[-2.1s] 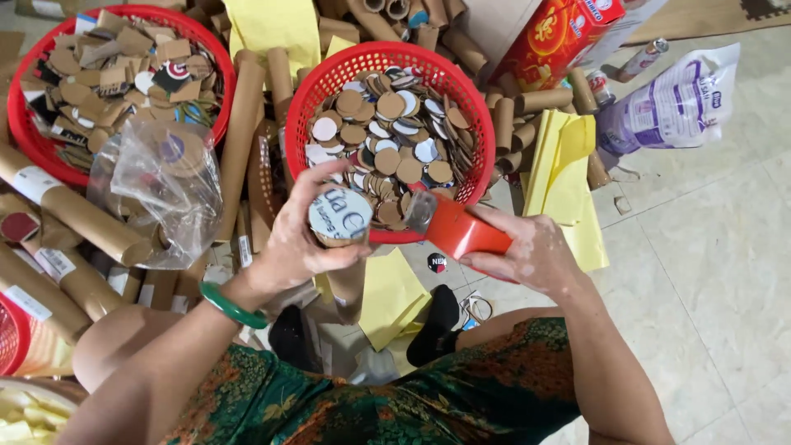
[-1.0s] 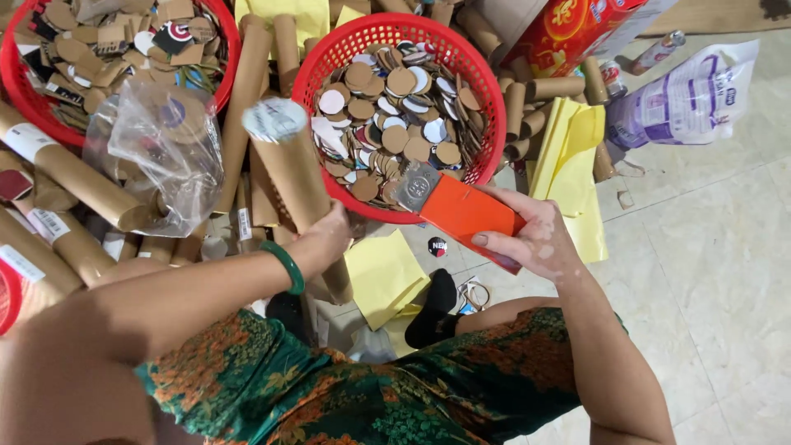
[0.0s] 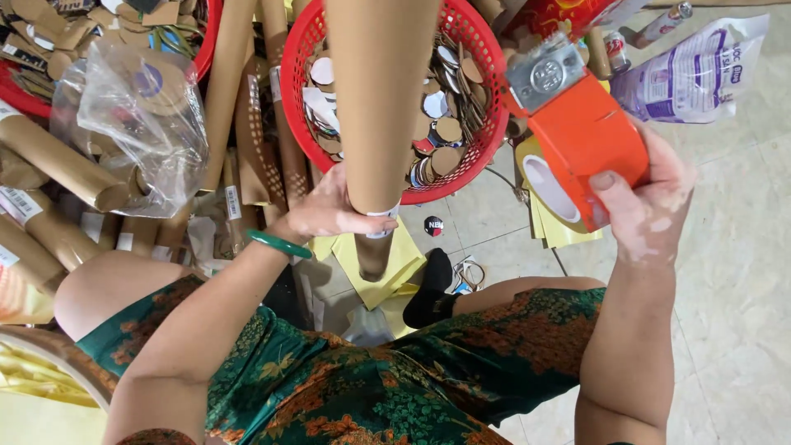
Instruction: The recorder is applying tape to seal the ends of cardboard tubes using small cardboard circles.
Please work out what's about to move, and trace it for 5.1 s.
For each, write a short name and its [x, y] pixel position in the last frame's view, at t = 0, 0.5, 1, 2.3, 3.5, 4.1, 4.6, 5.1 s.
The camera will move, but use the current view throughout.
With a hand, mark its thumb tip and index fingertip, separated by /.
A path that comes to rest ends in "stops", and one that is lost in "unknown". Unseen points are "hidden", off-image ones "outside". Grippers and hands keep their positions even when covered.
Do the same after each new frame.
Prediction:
orange tape dispenser: [575, 136] [538, 139] [522, 146] [567, 213] [583, 291] [533, 295] [601, 234] [584, 281]
long cardboard tube with label: [377, 161] [388, 260] [409, 274] [409, 274] [409, 274] [404, 259] [415, 302] [415, 302]
brown cardboard circle: hidden hidden hidden [417, 257] [407, 244] [413, 239] [456, 301] [456, 301]
left hand: [388, 231]/[394, 166] [393, 295]/[412, 232] [398, 158]/[407, 120] [429, 318]/[458, 217] [274, 233]/[287, 232] [449, 249]/[392, 186] [376, 281]/[422, 150] [358, 183]/[383, 180]
right hand: [595, 172]/[609, 123] [548, 180]/[572, 124] [524, 187]/[551, 127] [581, 262]/[600, 194] [613, 338]/[583, 250] [559, 352]/[546, 344] [644, 304]/[656, 203] [668, 365]/[614, 243]

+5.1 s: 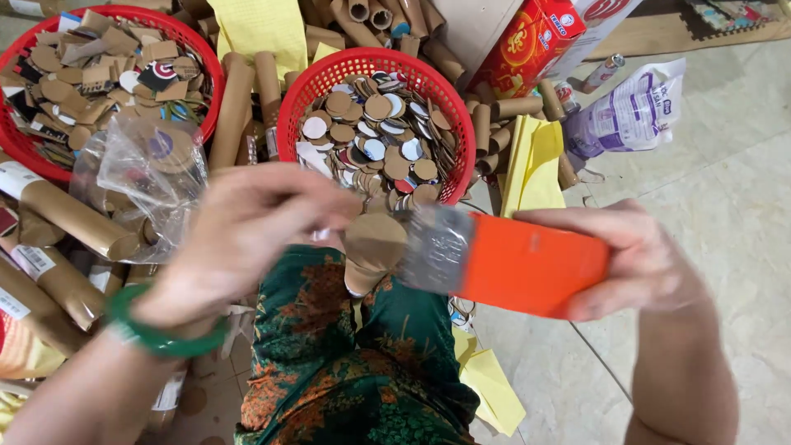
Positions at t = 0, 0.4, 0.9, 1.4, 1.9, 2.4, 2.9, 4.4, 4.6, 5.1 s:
orange tape dispenser: [513, 262] [487, 259] [471, 292] [475, 264] [436, 237] [420, 208] [399, 203] [418, 228] [415, 226] [410, 210]
long cardboard tube with label: [366, 272] [366, 272] [367, 267] [342, 262] [312, 269] [23, 341] hidden hidden hidden hidden
brown cardboard circle: [376, 242] [376, 242] [367, 253] [338, 245] [294, 230] outside hidden hidden hidden hidden
cardboard tube stuffed with yellow paper: [231, 124] [231, 124] [231, 124] [231, 124] [231, 124] [231, 124] [231, 124] [228, 144] [219, 138] [238, 181]
left hand: [323, 195]/[343, 193] [293, 253]/[303, 244] [415, 258]/[381, 219] [382, 254]/[328, 205] [349, 261]/[310, 225] [269, 300]/[181, 289] [205, 221]/[189, 180] [246, 147]/[219, 127] [242, 147]/[209, 122] [268, 209]/[230, 171]
right hand: [581, 317]/[533, 230] [519, 291]/[488, 237] [490, 329]/[462, 266] [484, 313]/[483, 239] [454, 283]/[449, 225] [455, 237]/[436, 228] [418, 235]/[413, 179] [432, 260]/[424, 203] [429, 260]/[425, 206] [423, 249]/[424, 193]

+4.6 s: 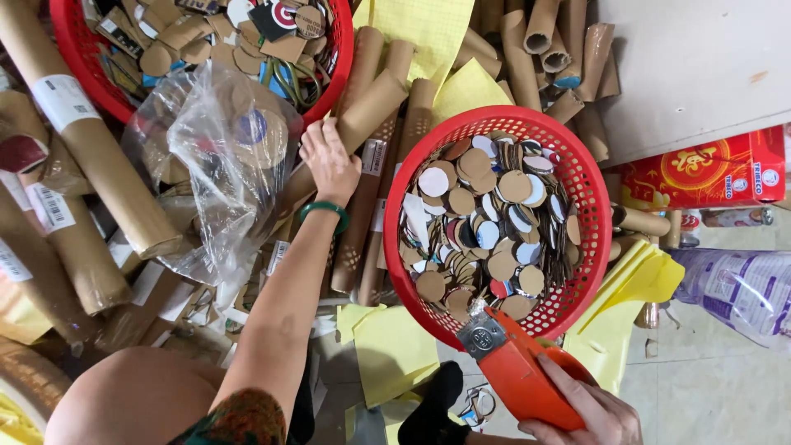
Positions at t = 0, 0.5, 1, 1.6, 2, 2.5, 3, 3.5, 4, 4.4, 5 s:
orange tape dispenser: [522, 371] [555, 401] [557, 415] [571, 418] [575, 415] [574, 414] [575, 415] [569, 419] [582, 425] [577, 427] [577, 428]
cardboard tube stuffed with yellow paper: [336, 142] [368, 271] [440, 363] [440, 370] [446, 377] stops
white cardboard circle with blue print: hidden hidden hidden hidden hidden [485, 224] [464, 221] [462, 224] [489, 331] [499, 423] [494, 424]
left hand: [351, 155]/[332, 118] [381, 305]/[358, 242] [440, 375]/[445, 332] [437, 391]/[447, 336] [440, 412]/[455, 335] [463, 239]/[469, 219] [449, 230]/[465, 214] [450, 239]/[456, 218] [476, 347]/[491, 282] [469, 431]/[523, 391] [464, 434]/[520, 392]
right hand: [524, 424]/[546, 356] outside/[588, 397] outside/[592, 411] outside/[601, 408] outside/[603, 405] outside/[594, 400] outside/[594, 402] outside/[590, 406] outside/[604, 417] outside/[599, 416] outside/[599, 418]

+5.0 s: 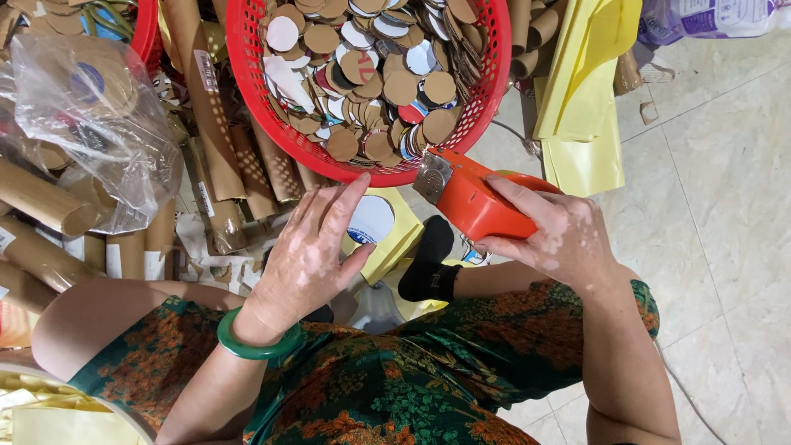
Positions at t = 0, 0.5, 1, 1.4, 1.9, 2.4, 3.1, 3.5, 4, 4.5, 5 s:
orange tape dispenser: [480, 198] [467, 252] [525, 242] [444, 218] [437, 229] [453, 202] [463, 213] [438, 235] [527, 242] [432, 225] [431, 218]
cardboard tube stuffed with yellow paper: [368, 225] [368, 225] [368, 225] [358, 210] [340, 213] [360, 227] [345, 215] stops
white cardboard circle with blue print: [370, 220] [362, 214] [355, 207] [355, 207] [333, 202] [356, 221] [332, 212] stops
left hand: [365, 247]/[362, 173] [369, 225]/[384, 199] [260, 198]/[273, 193] [327, 194]/[321, 191] [371, 205]/[323, 173] [389, 229]/[357, 188] [355, 245]/[346, 177] [340, 207]/[344, 164] [252, 184]/[264, 183] [342, 195]/[331, 163] [370, 203]/[335, 174]
right hand: [477, 242]/[495, 177] [504, 312]/[500, 216] [565, 284]/[543, 208] [475, 251]/[461, 252] [436, 289]/[432, 212] [452, 238]/[429, 206] [487, 255]/[485, 185] [471, 287]/[460, 202] [555, 278]/[528, 210] [442, 257]/[436, 204] [423, 265]/[415, 204]

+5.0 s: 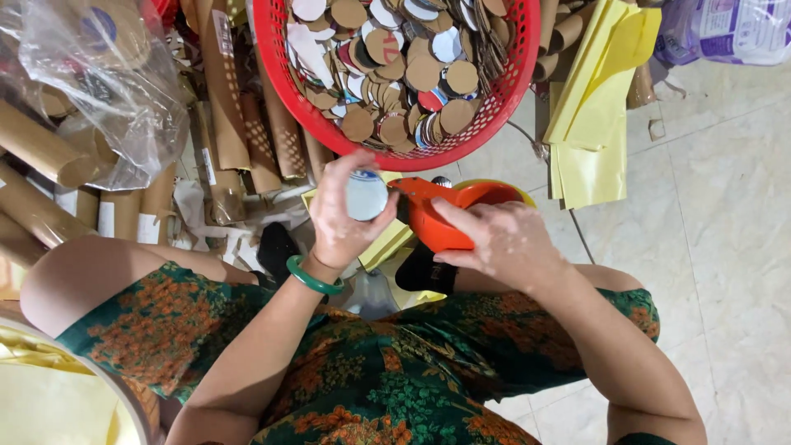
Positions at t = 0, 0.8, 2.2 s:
orange tape dispenser: [455, 213] [485, 184] [534, 155]
cardboard tube stuffed with yellow paper: [365, 204] [313, 176] [392, 95]
white cardboard circle with blue print: [365, 194] [270, 153] hidden
left hand: [395, 191]/[366, 157] [338, 197]/[280, 155] [382, 157]/[377, 97]
right hand: [440, 259]/[440, 197] [493, 223]/[490, 186] [523, 192]/[558, 137]

